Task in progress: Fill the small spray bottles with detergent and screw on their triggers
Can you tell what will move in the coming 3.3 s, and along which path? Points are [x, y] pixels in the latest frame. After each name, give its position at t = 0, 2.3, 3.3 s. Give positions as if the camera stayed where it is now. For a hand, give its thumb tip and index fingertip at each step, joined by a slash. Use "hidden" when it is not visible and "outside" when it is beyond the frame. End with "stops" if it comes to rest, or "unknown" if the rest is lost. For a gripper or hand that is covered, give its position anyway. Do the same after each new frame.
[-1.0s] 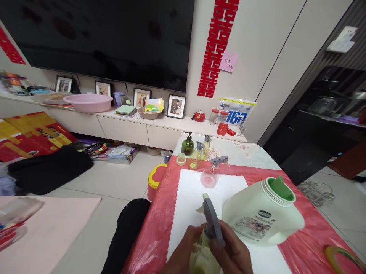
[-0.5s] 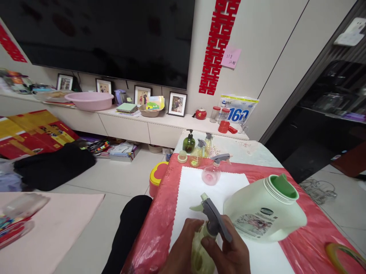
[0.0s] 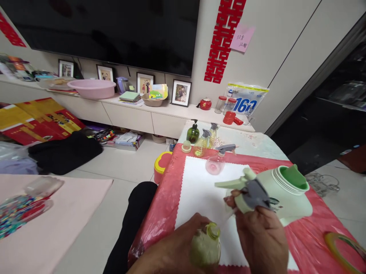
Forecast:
small yellow spray bottle: [205, 247] [206, 204] [207, 203]
gray and pale green spray trigger: [249, 193] [194, 179] [194, 179]
large pale green detergent jug: [280, 199] [274, 208] [277, 221]
left hand: outside/[213, 230] [213, 219]/[203, 188] [213, 219]/[204, 188]
right hand: [247, 210]/[245, 195] [298, 215]/[303, 210] [306, 222]/[296, 209]

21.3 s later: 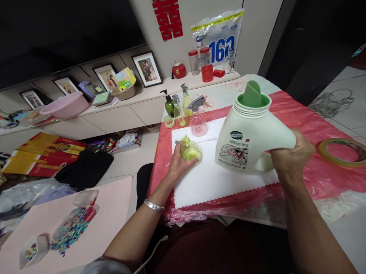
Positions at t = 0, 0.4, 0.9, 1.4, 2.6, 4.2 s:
right hand: [271, 142]/[274, 135] [271, 142]/[274, 134] [273, 142]/[276, 134] [274, 143]/[278, 134] [273, 144]/[276, 137] [230, 166]/[225, 156]

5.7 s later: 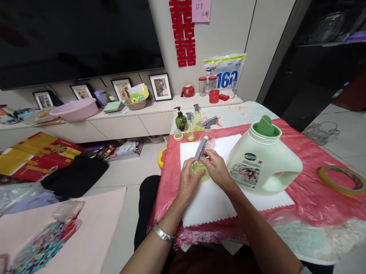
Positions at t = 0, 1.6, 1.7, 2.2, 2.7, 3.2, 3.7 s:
gray and pale green spray trigger: [201, 149] [202, 152] [202, 152] [203, 153] [203, 154] stops
left hand: [203, 170]/[199, 159] [202, 167]/[200, 159] [202, 167]/[200, 159] [201, 167]/[199, 160] [203, 162]/[199, 156] stops

